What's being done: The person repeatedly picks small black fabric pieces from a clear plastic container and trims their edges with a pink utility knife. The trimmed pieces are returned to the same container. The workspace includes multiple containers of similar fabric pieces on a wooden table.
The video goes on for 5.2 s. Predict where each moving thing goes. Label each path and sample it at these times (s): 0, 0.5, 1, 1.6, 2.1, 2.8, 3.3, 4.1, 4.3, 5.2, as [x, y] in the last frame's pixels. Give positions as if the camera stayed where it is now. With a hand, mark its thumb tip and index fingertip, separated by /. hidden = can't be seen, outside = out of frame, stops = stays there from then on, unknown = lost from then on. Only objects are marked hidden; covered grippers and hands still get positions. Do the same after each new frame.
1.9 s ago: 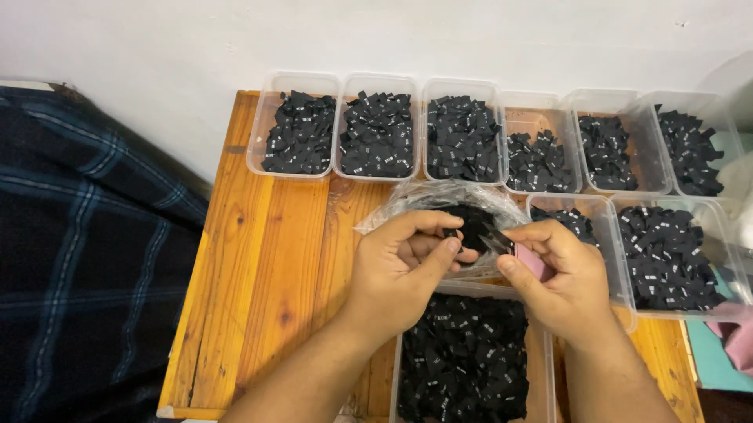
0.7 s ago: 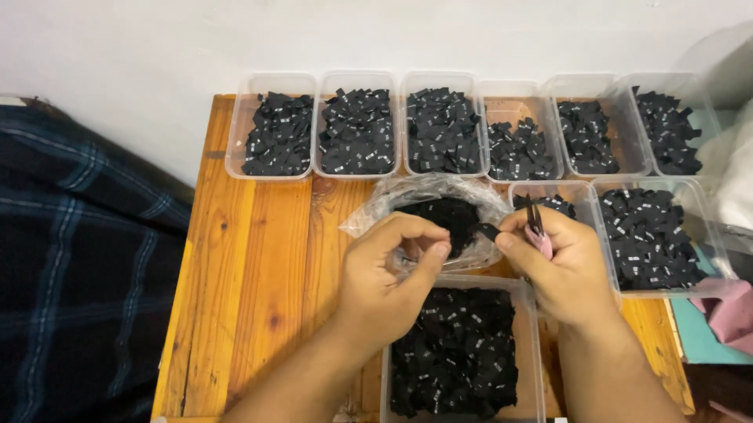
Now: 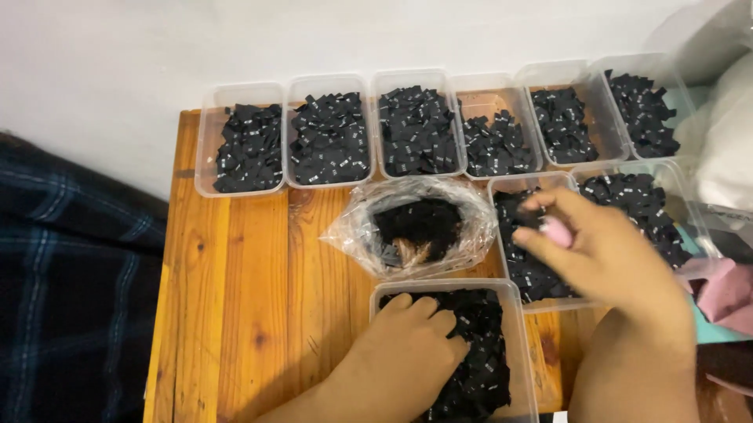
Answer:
pink thread snips: [553, 230] [487, 245] [491, 246] [497, 273] [499, 270] [513, 263] [511, 263] [521, 258] [522, 258] [507, 265]
small black fabric label: hidden hidden hidden [440, 264] [445, 262] [454, 264] [456, 266] [456, 265] [456, 266] [449, 264]
left hand: [442, 356]/[444, 363] [443, 348]/[451, 354] [446, 301]/[453, 281] [437, 270]/[436, 257] [436, 273]/[446, 267] [446, 281]/[444, 259] [448, 280]/[442, 252] [443, 278]/[441, 248] [443, 278]/[443, 248] [446, 274]/[447, 274]
right hand: [519, 240]/[520, 216] [469, 260]/[463, 226] [468, 253]/[461, 231] [450, 284]/[452, 263] [454, 262]/[456, 255] [471, 260]/[470, 263] [467, 266]/[468, 259] [476, 254]/[472, 253] [476, 253]/[473, 251] [462, 263]/[459, 257]

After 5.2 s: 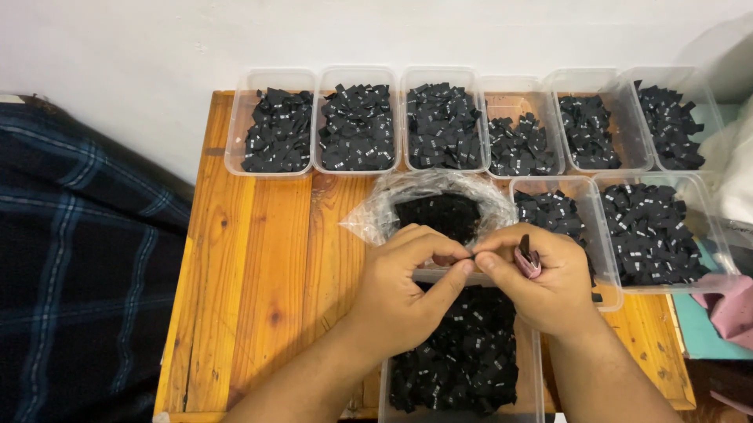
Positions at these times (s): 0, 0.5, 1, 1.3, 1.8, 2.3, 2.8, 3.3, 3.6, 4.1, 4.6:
pink thread snips: [527, 261] [529, 258] [507, 245] [492, 267] [486, 260] [501, 256] [501, 255] [521, 263] [493, 241] [491, 247] [485, 253]
small black fabric label: [471, 255] [472, 255] [453, 239] [454, 246] [449, 241] [449, 242] [449, 242] [449, 243] [449, 242] [447, 243] [434, 236]
left hand: [470, 262]/[471, 262] [472, 264]/[470, 255] [448, 243]/[455, 235] [451, 252]/[458, 248] [444, 247]/[451, 242] [445, 247]/[450, 239] [445, 247]/[453, 241] [446, 249]/[452, 243] [446, 247]/[451, 242] [446, 248]/[454, 242] [428, 240]/[436, 239]
right hand: [483, 256]/[480, 251] [485, 251]/[483, 250] [505, 255]/[471, 239] [485, 277]/[464, 254] [482, 269]/[461, 251] [480, 271]/[481, 251] [482, 270]/[492, 257] [486, 259]/[469, 242] [500, 254]/[472, 238] [491, 256]/[471, 240] [486, 263]/[474, 255]

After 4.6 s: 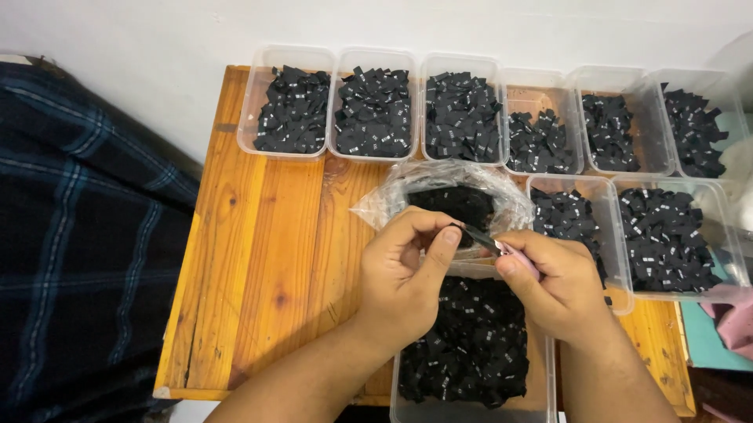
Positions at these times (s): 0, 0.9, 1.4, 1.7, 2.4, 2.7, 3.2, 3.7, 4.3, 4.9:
right hand: [504, 258]/[491, 250] [502, 258]/[491, 255] [501, 259]/[491, 262] [502, 259]/[492, 264] [502, 257]/[495, 267] stops

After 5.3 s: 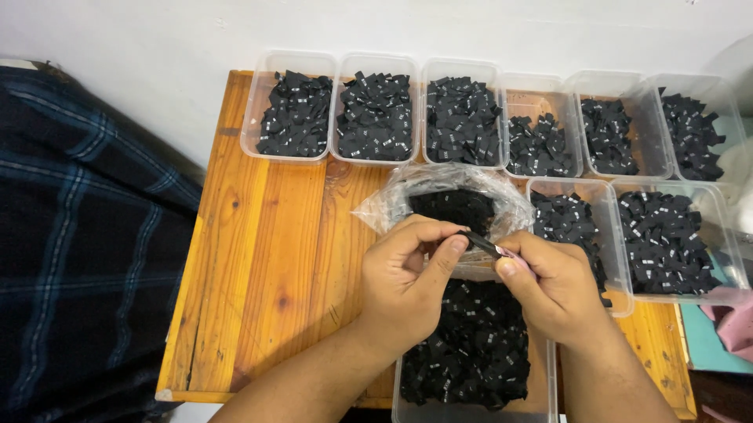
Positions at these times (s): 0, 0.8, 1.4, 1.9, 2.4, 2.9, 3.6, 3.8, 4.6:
small black fabric label: [464, 234] [468, 240] [471, 243] [472, 246] stops
left hand: [461, 238]/[465, 234] [466, 243]/[469, 239] [468, 248]/[471, 244] [472, 250]/[474, 250] [470, 250]/[475, 250] [471, 250]/[477, 252] [468, 248]/[474, 248] [472, 252]/[478, 254] [473, 253]/[478, 255]

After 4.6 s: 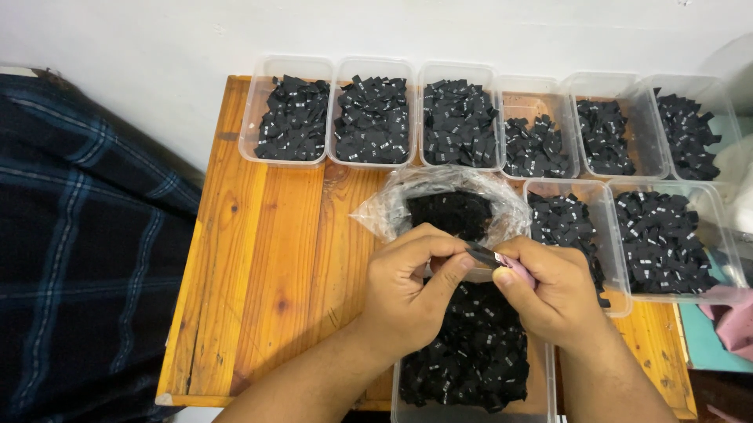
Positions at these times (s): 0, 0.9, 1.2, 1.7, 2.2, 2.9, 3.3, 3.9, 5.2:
pink thread snips: [504, 262] [503, 262] [504, 261] [509, 251] [506, 248] [500, 257] [501, 258] [500, 257] [508, 246]
left hand: [469, 254]/[474, 257] [471, 255]/[476, 258] [472, 255]/[476, 258] [463, 245]/[473, 237] [464, 243]/[467, 236] [463, 248]/[470, 245] [464, 250]/[470, 250] [465, 250]/[471, 250] [464, 244]/[468, 229]
right hand: [500, 267]/[495, 274] [500, 269]/[492, 271] [500, 266]/[493, 272] [511, 258]/[504, 268] [506, 254]/[503, 264] [496, 262]/[491, 267] [495, 265]/[492, 268] [496, 263]/[491, 268] [505, 248]/[495, 255]

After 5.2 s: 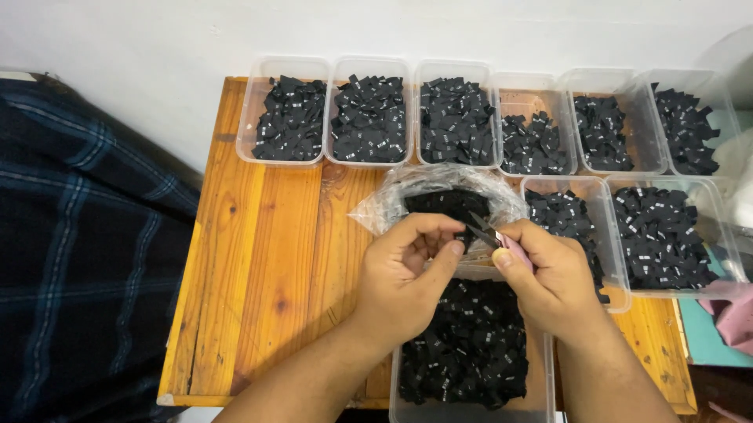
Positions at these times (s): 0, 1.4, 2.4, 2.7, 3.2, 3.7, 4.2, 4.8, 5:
pink thread snips: [505, 243] [526, 258] [498, 245] [494, 249] stops
small black fabric label: [461, 236] [482, 253] [448, 228] [442, 224] [443, 225] [445, 228] stops
left hand: [460, 242]/[464, 227] [476, 255]/[482, 247] [447, 230]/[452, 225] [436, 225]/[443, 223] [439, 228]/[447, 226] [443, 228]/[448, 224] [443, 228]/[448, 226] [446, 230]/[450, 223] [448, 233]/[451, 227]
right hand: [502, 246]/[492, 253] [498, 256]/[499, 253] [497, 248]/[487, 251] [489, 254]/[485, 262] stops

